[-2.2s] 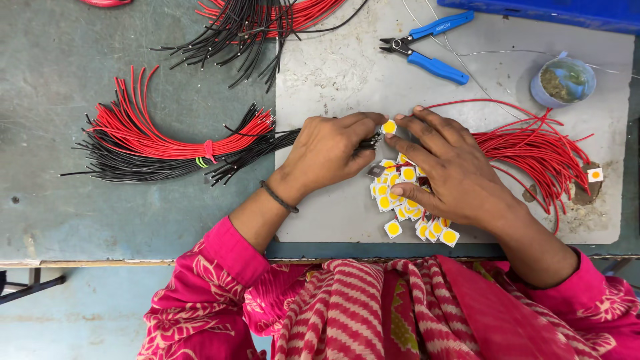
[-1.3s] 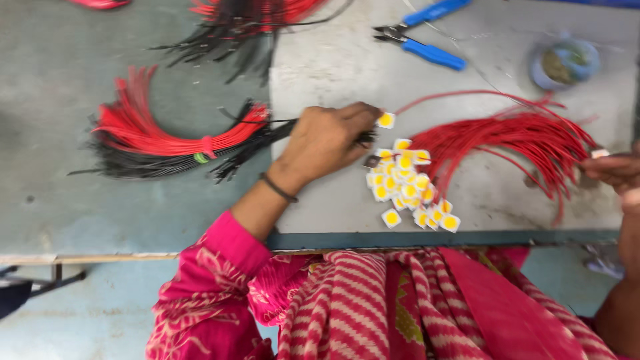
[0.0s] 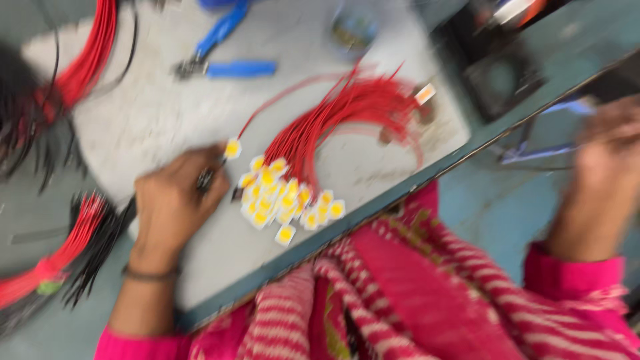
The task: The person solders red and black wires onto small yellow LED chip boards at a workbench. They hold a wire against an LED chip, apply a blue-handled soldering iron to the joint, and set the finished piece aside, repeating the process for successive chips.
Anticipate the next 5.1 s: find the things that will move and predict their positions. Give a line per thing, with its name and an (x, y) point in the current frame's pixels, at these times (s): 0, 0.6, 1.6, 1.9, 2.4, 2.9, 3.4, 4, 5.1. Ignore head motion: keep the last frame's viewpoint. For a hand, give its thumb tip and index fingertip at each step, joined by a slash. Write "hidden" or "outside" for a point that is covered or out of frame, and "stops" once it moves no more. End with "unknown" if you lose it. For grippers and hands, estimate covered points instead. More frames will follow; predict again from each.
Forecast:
blue-handled soldering iron: hidden (524, 99) (337, 65) (333, 67) (324, 86) (328, 82) (329, 87) (332, 79) (331, 77)
small bunch of black wires: (122, 222) (128, 208) (151, 177) (150, 176) (150, 174) stops
yellow LED chip with red wire: (232, 149) (225, 145) (162, 154) (160, 149) (162, 148) (164, 142) (162, 141) (155, 145) (151, 148)
left hand: (220, 171)/(216, 167) (222, 165)/(217, 164) (236, 146)/(231, 121) (235, 143)/(232, 121) (236, 142)/(231, 124) (240, 141)/(232, 118) (240, 140)/(232, 119) (237, 138)/(229, 122) (237, 137)/(227, 123)

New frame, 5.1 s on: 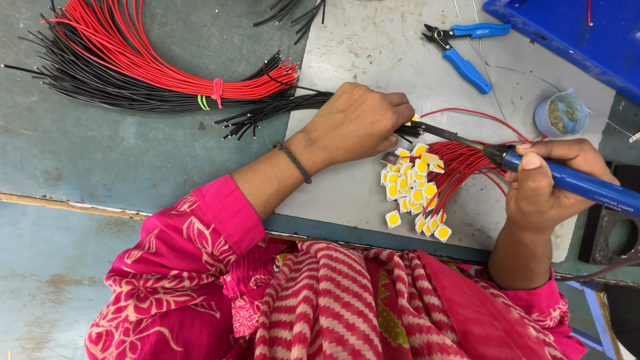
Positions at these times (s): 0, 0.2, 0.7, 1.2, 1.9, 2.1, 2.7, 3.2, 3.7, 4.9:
blue-handled soldering iron: (522, 163) (518, 162) (521, 161) (559, 140) (440, 115) (425, 101) (419, 120) (419, 126) (406, 124) (395, 136)
small bunch of black wires: (302, 102) (302, 102) (302, 102) (300, 105) (292, 116) (307, 101) (293, 111) (259, 136) (257, 145) (257, 137)
yellow LED chip with red wire: (412, 119) (414, 118) (411, 119) (410, 117) (395, 87) (371, 142) stops
yellow LED chip with red wire: hidden hidden hidden hidden (386, 150) (378, 142) (374, 167) (375, 164) (365, 165) (361, 174)
left hand: (391, 136)/(396, 120) (392, 137)/(396, 120) (391, 136)/(396, 120) (390, 133)/(397, 117) (374, 72)/(356, 66) (371, 72)/(370, 62) (374, 99)/(374, 91) (347, 144)/(339, 135) (338, 175)/(333, 166) (336, 184)/(342, 175)
right hand: (534, 156)/(534, 154) (525, 154)/(527, 153) (537, 154)/(535, 155) (556, 171)/(568, 146) (392, 149)/(427, 114) (386, 134)/(417, 99) (382, 167)/(412, 125) (383, 165)/(408, 125) (375, 163)/(395, 122) (368, 174)/(384, 133)

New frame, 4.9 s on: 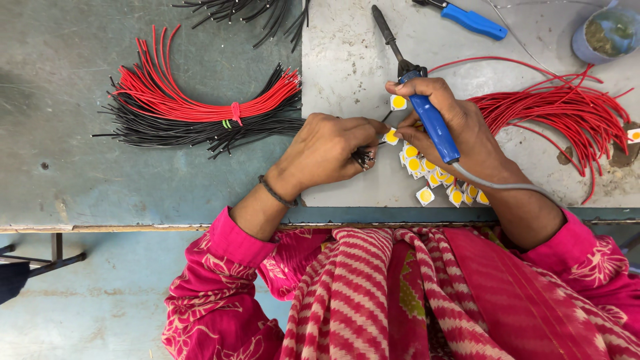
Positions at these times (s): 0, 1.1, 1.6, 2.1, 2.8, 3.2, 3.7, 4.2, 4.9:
blue-handled soldering iron: (416, 90) hidden (615, 91) (628, 100) outside outside (568, 25) (557, 16) outside
small blue flux cup: (606, 36) (606, 36) (606, 36) (606, 36) (606, 36) (606, 36) (610, 34) (613, 32) (631, 21)
left hand: (369, 152)/(373, 142) (364, 162)/(381, 136) (363, 159)/(377, 140) (362, 156)/(372, 146) (364, 147)/(359, 145) (364, 146)/(361, 143) (371, 147)/(366, 143) (372, 147)/(374, 137) (371, 149)/(375, 139)
right hand: (399, 134)/(403, 90) (635, 123)/(600, 104) (567, 95)/(604, 64) outside (569, 138)/(634, 115) outside (542, 62)/(550, 35) (540, 51)/(542, 21) outside

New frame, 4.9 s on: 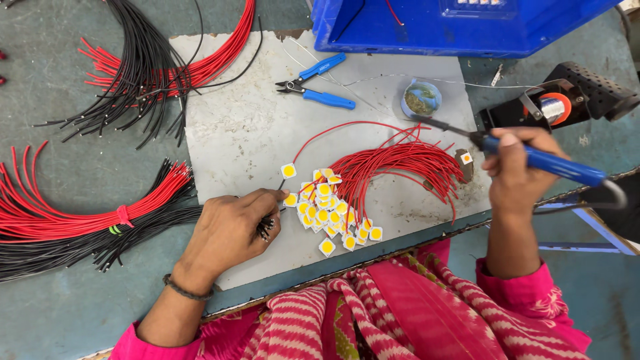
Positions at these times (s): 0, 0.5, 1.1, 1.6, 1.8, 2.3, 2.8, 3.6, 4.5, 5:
blue-handled soldering iron: (505, 148) (500, 141) (498, 133) (493, 123) (495, 125) (490, 124) (500, 121) (391, 184) (385, 184) (383, 187)
small bunch of black wires: (190, 214) (190, 215) (191, 215) (189, 215) (189, 216) (189, 216) (190, 214) (201, 203) stops
left hand: (276, 215)/(278, 204) (275, 216)/(277, 205) (276, 216)/(277, 206) (276, 217)/(278, 204) (276, 218)/(279, 204) (276, 219)/(280, 202) (280, 219)/(285, 198) (287, 215)/(293, 184) stops
right hand: (512, 135)/(505, 140) (502, 127)/(495, 130) (484, 118)/(481, 123) (481, 109)/(476, 116) (483, 111)/(479, 117) (475, 109)/(474, 116) (530, 121)/(520, 121) (376, 174)/(373, 165) (365, 177)/(365, 173) (367, 178)/(364, 173)

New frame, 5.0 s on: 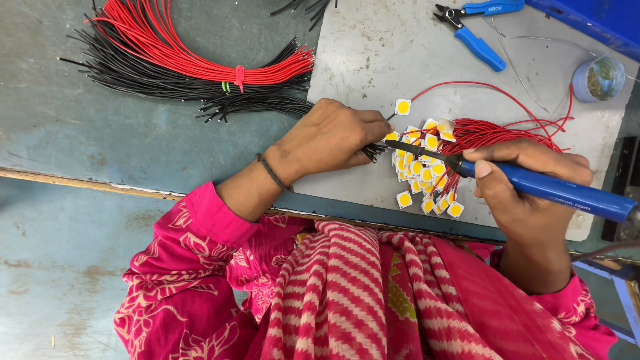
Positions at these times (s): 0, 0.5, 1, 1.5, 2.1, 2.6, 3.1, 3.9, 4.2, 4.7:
blue-handled soldering iron: (492, 173) (489, 171) (501, 168) (475, 133) (448, 130) (430, 153) (401, 160) (392, 160) (432, 157) (512, 183)
small bunch of black wires: (292, 106) (292, 106) (293, 105) (279, 103) (271, 106) (274, 152) (266, 164) (268, 173) (270, 174) (263, 176)
yellow LED chip with red wire: (391, 137) (392, 136) (392, 136) (390, 117) (396, 113) (379, 142) stops
left hand: (365, 158)/(384, 131) (365, 159)/(383, 132) (366, 159)/(385, 129) (364, 133)/(375, 107) (370, 86)/(362, 79) (367, 167)/(359, 152) (344, 186)/(340, 177) (349, 207)/(347, 187) (350, 205)/(353, 180) (343, 197)/(342, 191)
right hand: (479, 157)/(476, 150) (474, 152)/(472, 147) (497, 153)/(494, 145) (450, 150)/(464, 130) (405, 169)/(437, 138) (394, 180)/(419, 162) (386, 187)/(393, 171) (384, 195)/(385, 171) (402, 188)/(422, 170) (501, 202)/(525, 178)

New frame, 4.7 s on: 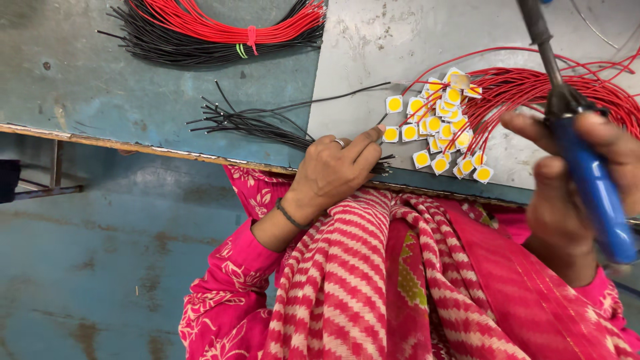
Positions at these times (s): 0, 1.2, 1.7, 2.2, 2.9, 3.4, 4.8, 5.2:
blue-handled soldering iron: (572, 130) (523, 169) (532, 180) (502, 188) (480, 192) (482, 194) (419, 125) (417, 132)
yellow LED chip with red wire: (391, 134) (401, 129) (395, 136) (384, 147) (379, 147) (375, 146) (386, 109) (386, 109)
left hand: (369, 159)/(367, 153) (383, 158)/(385, 152) (374, 163)/(374, 160) (360, 173)/(366, 159) (362, 179)/(362, 159) (357, 176)/(358, 153) (360, 150)/(357, 138) (362, 168)/(361, 155)
right hand: (554, 154)/(591, 123) (493, 158)/(503, 157) (520, 162)/(527, 161) (478, 176)/(484, 167) (443, 183)/(450, 179) (453, 182)/(460, 177) (405, 152)/(408, 144) (402, 156)/(405, 148)

